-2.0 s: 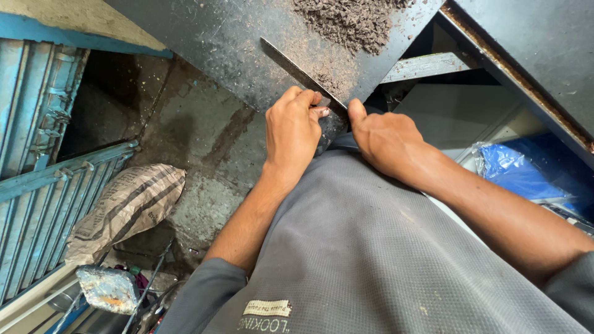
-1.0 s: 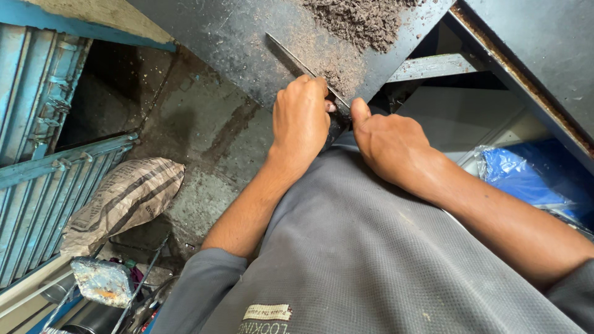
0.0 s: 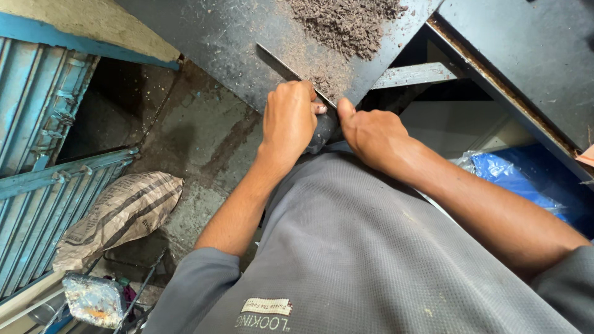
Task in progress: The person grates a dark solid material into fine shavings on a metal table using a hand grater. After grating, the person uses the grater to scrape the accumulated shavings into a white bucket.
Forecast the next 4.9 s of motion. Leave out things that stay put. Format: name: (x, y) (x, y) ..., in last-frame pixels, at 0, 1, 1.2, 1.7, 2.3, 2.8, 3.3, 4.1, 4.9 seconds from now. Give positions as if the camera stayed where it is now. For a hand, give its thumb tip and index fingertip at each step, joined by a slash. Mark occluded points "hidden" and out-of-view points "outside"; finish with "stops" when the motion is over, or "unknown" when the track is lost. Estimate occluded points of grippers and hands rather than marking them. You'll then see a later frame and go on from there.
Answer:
long serrated metal knife: (300, 79) (305, 78) (304, 78) (305, 72) (301, 68) (320, 72) (314, 76) (306, 73) (301, 73)
left hand: (318, 100)/(310, 100) (307, 100)/(305, 85) (310, 98)/(310, 93) (306, 101)/(312, 95) (312, 97)/(310, 95) (309, 97)/(310, 79) (311, 92)/(312, 83) (309, 97)/(313, 93) (309, 95)/(310, 93)
right hand: (349, 119)/(354, 115) (362, 129)/(357, 111) (357, 130)/(357, 121) (351, 123)/(354, 115) (353, 122)/(351, 105) (380, 126)/(375, 113) (377, 132)/(374, 119) (365, 130)/(363, 113) (350, 114)/(355, 108)

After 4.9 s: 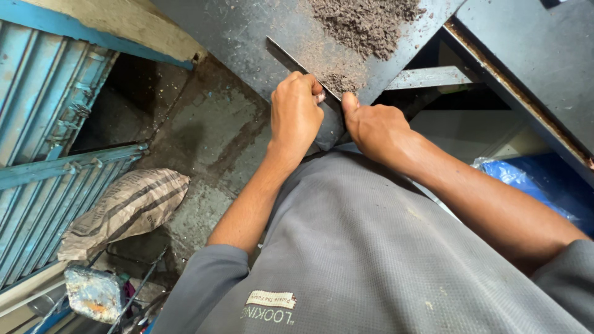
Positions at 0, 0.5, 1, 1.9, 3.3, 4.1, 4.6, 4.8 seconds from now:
left hand: (314, 94)/(315, 92) (310, 95)/(299, 81) (318, 99)/(310, 78) (319, 99)/(319, 95) (326, 96)/(317, 87) (323, 101)/(318, 89) (315, 101)/(322, 93) (313, 106)/(319, 96)
right hand: (353, 114)/(359, 109) (369, 130)/(368, 113) (368, 130)/(368, 114) (359, 124)/(358, 110) (369, 127)/(368, 105) (371, 129)/(370, 114) (364, 122)/(365, 109) (369, 125)/(369, 113)

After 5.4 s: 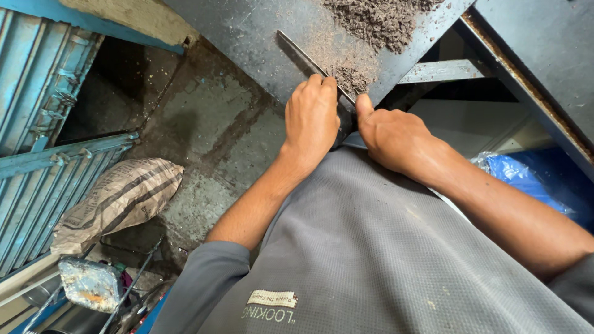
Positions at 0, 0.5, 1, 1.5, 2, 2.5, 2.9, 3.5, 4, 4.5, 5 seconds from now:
small dark chocolate piece: hidden hidden (336, 97) (309, 84) (317, 87) (324, 85) (328, 86) (331, 85) (329, 91) stops
left hand: (327, 109)/(329, 95) (327, 107)/(329, 94) (331, 102)/(331, 92) (306, 94)/(304, 74) (322, 92)/(315, 78) (323, 88)/(319, 83) (325, 87)/(321, 86) (325, 89)/(324, 85) (324, 93)/(323, 88) (321, 92)/(318, 89) (319, 92)/(318, 89)
right hand: (373, 129)/(372, 108) (371, 122)/(375, 107) (367, 127)/(367, 106) (372, 129)/(370, 105) (371, 122)/(370, 105) (365, 120)/(371, 113) (367, 132)/(367, 108) (367, 122)/(369, 113) (366, 118)/(372, 114) (361, 118)/(363, 109) (364, 124)/(366, 113)

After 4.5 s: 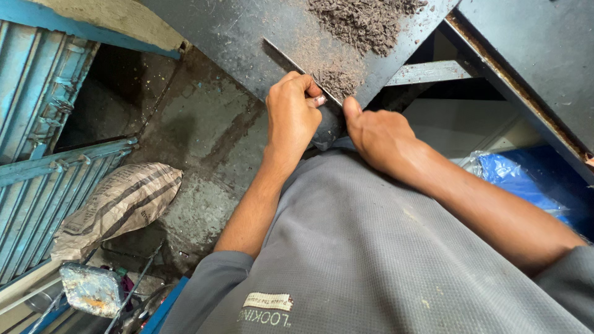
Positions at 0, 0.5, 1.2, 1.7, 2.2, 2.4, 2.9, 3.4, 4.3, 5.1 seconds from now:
long serrated metal knife: (306, 76) (307, 77) (305, 72) (306, 70) (307, 71) (306, 74) (306, 70) (307, 69) (304, 73) (329, 61)
left hand: (316, 96)/(314, 94) (315, 96)/(314, 93) (314, 95)/(313, 93) (317, 99)/(316, 94) (317, 96)/(317, 92) (313, 97)/(317, 92) (312, 94)/(316, 88) (310, 94)/(315, 90) (315, 96)/(316, 92) (329, 93)/(322, 79)
right hand: (357, 122)/(359, 114) (360, 128)/(362, 118) (354, 122)/(357, 113) (353, 121)/(355, 108) (356, 124)/(359, 114) (358, 128)/(357, 112) (359, 122)/(359, 108) (361, 123)/(359, 108) (355, 120)/(357, 110) (375, 125)/(382, 113)

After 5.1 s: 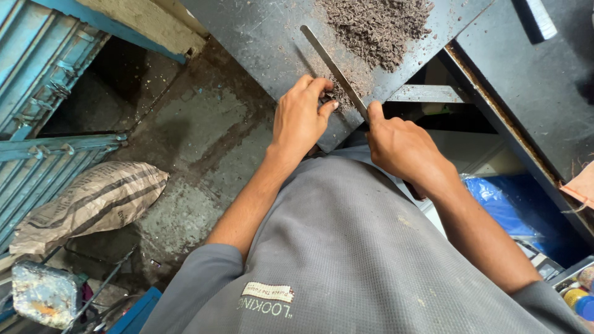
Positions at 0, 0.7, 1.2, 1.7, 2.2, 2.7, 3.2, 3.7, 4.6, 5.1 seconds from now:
long serrated metal knife: (336, 72) (321, 82) (322, 78) (324, 82) (318, 86) (319, 86) (317, 81) (316, 81) (315, 73) (317, 72)
small dark chocolate piece: (328, 96) (313, 96) (318, 107) (332, 100) (331, 102) (329, 101) (329, 99) (327, 96) (328, 91) (328, 89)
left hand: (332, 102)/(328, 88) (317, 99)/(312, 91) (324, 112)/(317, 98) (324, 102)/(327, 98) (322, 104)/(326, 100) (321, 103)/(324, 102) (323, 100)/(325, 100) (321, 97)/(321, 97) (324, 91)/(322, 93) (323, 90)/(323, 91)
right hand: (373, 135)/(381, 125) (373, 141)/(368, 123) (375, 139)/(372, 120) (370, 134)/(373, 120) (367, 134)/(370, 128) (369, 133)/(371, 125) (369, 131)/(368, 119) (369, 129)/(366, 116) (367, 125)/(366, 114) (365, 124)/(365, 113)

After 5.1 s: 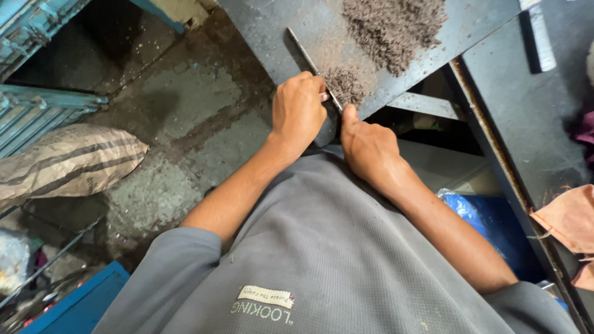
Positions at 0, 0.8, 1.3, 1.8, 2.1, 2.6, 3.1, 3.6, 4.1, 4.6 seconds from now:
long serrated metal knife: (316, 72) (328, 72) (329, 75) (325, 66) (325, 67) (325, 68) (322, 65) (322, 69) (319, 70) (335, 47)
left hand: (320, 91)/(320, 93) (323, 97)/(320, 93) (327, 96)/(319, 90) (320, 93)/(327, 90) (319, 95)/(326, 92) (321, 96)/(326, 92) (321, 96)/(324, 92) (324, 95)/(325, 93) (326, 90)/(323, 90) (298, 70)/(293, 66)
right hand: (353, 133)/(355, 122) (369, 140)/(374, 116) (370, 146)/(373, 125) (369, 135)/(372, 109) (368, 135)/(369, 114) (370, 141)/(371, 121) (366, 129)/(366, 113) (359, 128)/(361, 117) (362, 133)/(363, 115) (358, 113)/(381, 88)

